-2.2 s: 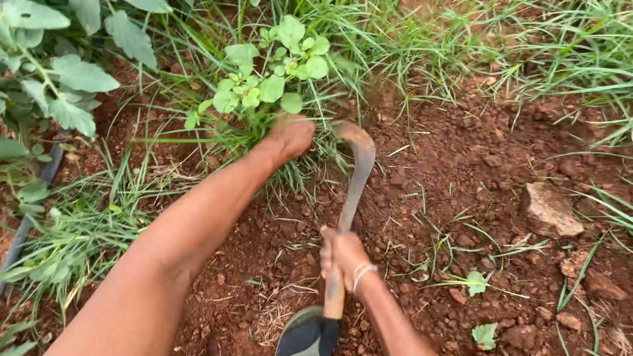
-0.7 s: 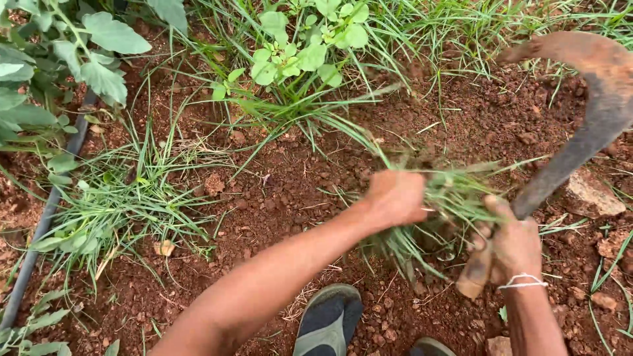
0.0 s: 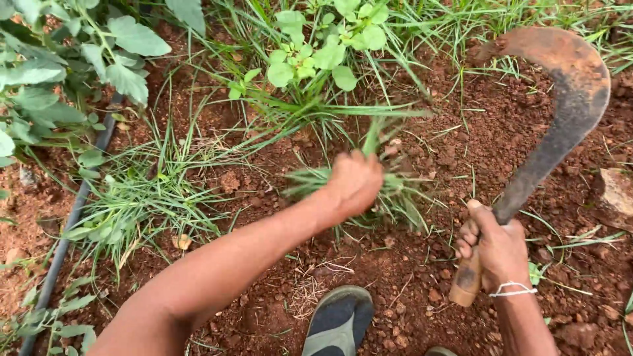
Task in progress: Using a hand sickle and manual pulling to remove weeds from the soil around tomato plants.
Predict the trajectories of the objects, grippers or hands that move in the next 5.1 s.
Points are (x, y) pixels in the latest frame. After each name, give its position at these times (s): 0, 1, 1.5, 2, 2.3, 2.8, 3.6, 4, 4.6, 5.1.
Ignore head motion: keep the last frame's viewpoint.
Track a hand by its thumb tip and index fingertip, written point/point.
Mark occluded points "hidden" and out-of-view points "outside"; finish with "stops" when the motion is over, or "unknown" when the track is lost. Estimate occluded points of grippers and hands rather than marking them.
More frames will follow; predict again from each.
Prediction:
rusty sickle with wooden handle: (542, 163) (550, 178) (542, 170) (520, 160) (423, 177) (286, 214) (284, 261) stops
clump of grass weeds: (366, 190) (364, 212) (322, 189) (370, 184) (287, 195) (155, 191) (129, 261) stops
round-leaved weed plant: (324, 47) (324, 47) (324, 47) (324, 47) (324, 47) (324, 47) (324, 47) (324, 47) (332, 54) (347, 145)
left hand: (356, 171)/(355, 165) (354, 210)/(349, 212) (327, 181)/(319, 169) (336, 185)/(340, 165) (264, 188)/(263, 174) (152, 167)/(122, 127) (164, 159)/(124, 138) (189, 172)/(136, 142) (174, 207)/(126, 178) (151, 208)/(116, 166)
right hand: (469, 205)/(476, 224) (471, 219)/(472, 237) (467, 214)/(478, 234) (450, 213)/(458, 233) (418, 236)/(424, 250) (313, 203)/(302, 172) (264, 116)/(257, 107) (289, 178)/(326, 182) (290, 113)/(275, 98) (294, 151)/(317, 160)

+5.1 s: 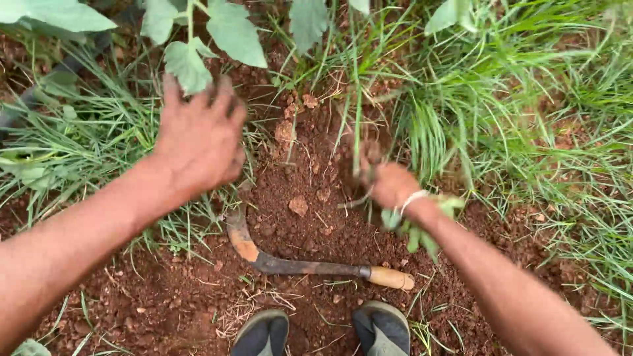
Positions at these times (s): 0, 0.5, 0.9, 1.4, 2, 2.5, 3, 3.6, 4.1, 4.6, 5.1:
round-leaved weed plant: (415, 213) (415, 203) (424, 163) (416, 189) (384, 138) (383, 159) (402, 117) (378, 240) (397, 90) (388, 158) (375, 95)
left hand: (241, 157)/(236, 100) (324, 142)/(326, 137) (337, 122)/(334, 118) (320, 127)/(327, 115) (249, 124)/(257, 125) (271, 128)/(286, 115) (290, 106)/(297, 78) (283, 99)/(280, 109) (246, 136)/(245, 138) (264, 118)/(263, 102) (255, 95)/(242, 85)
right hand: (364, 177)/(374, 195) (354, 195)/(352, 187) (378, 139)/(381, 132) (374, 174)/(385, 183) (334, 155)/(326, 146) (328, 194)/(346, 184) (338, 105)/(356, 111) (316, 236)/(348, 225) (346, 76)/(353, 67) (344, 171)/(349, 170) (312, 88)/(322, 81)

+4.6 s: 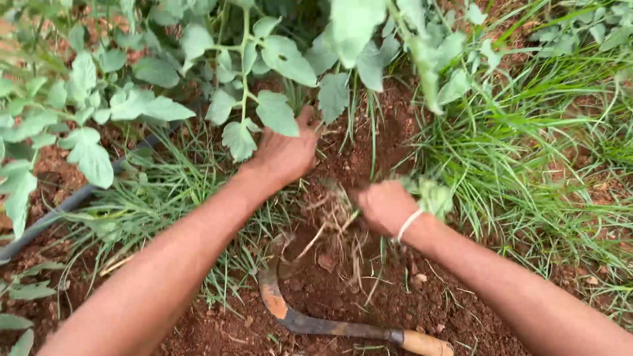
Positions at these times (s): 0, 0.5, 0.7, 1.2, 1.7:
round-leaved weed plant: (415, 200) (408, 138) (406, 164) (422, 169) (411, 121)
left hand: (303, 145)/(305, 131) (298, 125)/(288, 116) (311, 105)/(306, 99) (312, 152)/(306, 151) (274, 149)/(272, 145)
right hand: (370, 204)/(375, 205) (350, 126)/(359, 121) (343, 180)/(362, 178) (364, 175)/(354, 162) (339, 133)/(336, 117)

